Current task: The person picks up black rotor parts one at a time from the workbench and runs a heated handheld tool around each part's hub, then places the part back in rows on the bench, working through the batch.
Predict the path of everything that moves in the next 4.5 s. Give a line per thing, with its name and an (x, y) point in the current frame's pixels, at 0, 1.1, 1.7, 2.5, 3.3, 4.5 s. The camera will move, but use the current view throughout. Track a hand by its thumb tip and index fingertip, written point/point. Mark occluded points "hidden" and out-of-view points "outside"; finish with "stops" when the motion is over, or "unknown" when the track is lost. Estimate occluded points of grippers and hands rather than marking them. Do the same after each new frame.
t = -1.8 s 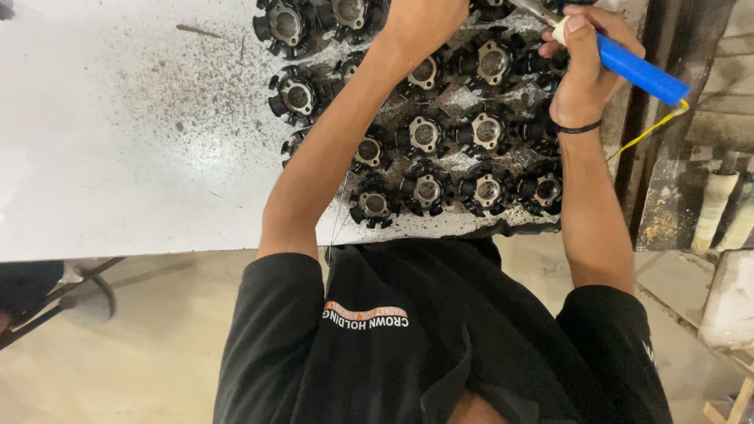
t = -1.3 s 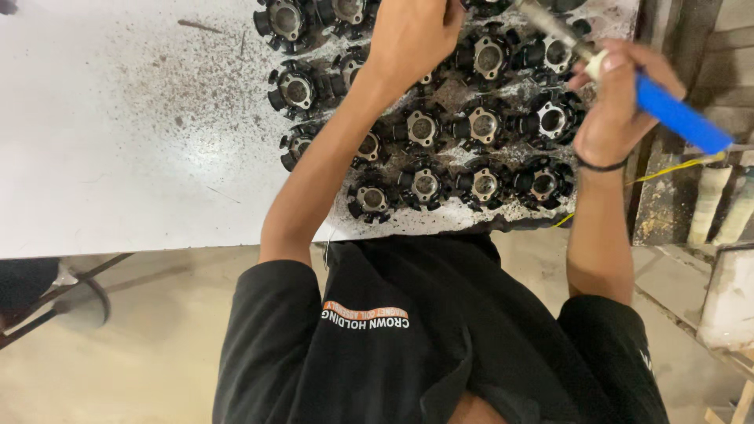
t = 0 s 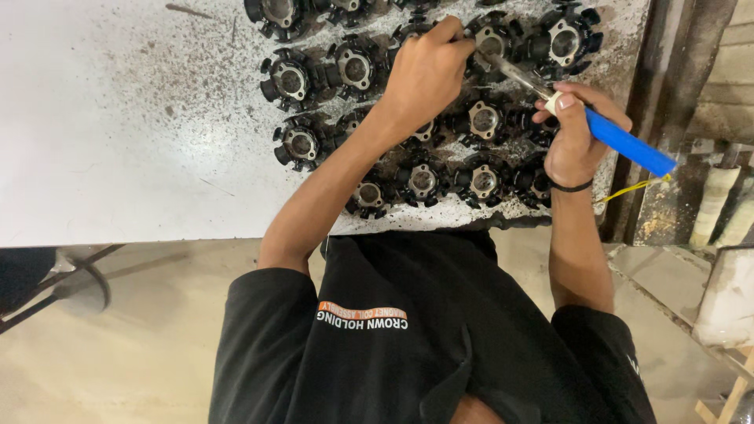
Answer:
blue-handled soldering iron: (577, 115) (570, 191) (567, 188) (565, 190) (549, 262) (544, 268)
left hand: (458, 56)/(468, 49) (451, 128)/(465, 111) (457, 136)/(466, 125) (461, 127)/(470, 118) (450, 196)/(462, 184) (459, 199)/(468, 184)
right hand: (572, 96)/(564, 87) (558, 176)/(554, 164) (555, 171)/(549, 161) (551, 175)/(548, 162) (540, 254)/(537, 238) (531, 257)/(530, 243)

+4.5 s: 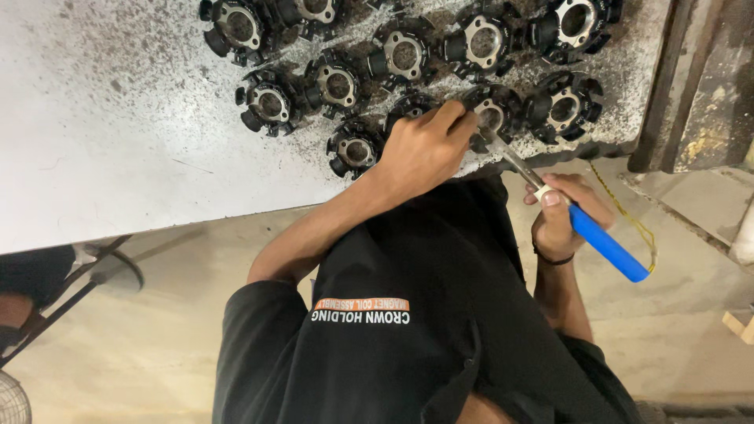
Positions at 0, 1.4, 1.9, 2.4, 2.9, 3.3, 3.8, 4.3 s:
blue-handled soldering iron: (565, 206) (620, 204) (624, 202) (627, 202) (656, 174) (624, 141) (623, 146) (615, 144)
left hand: (462, 139)/(471, 119) (512, 133)/(527, 120) (508, 136)/(523, 121) (513, 130)/(531, 114) (578, 38)/(590, 13) (496, 54)/(527, 35) (512, 53)/(528, 36) (513, 57)/(527, 45)
right hand: (550, 195)/(548, 179) (608, 191)/(612, 182) (617, 195)/(622, 184) (613, 192)/(613, 180) (659, 159)/(657, 150) (620, 126)/(630, 115) (625, 129)/(635, 119) (621, 130)/(628, 119)

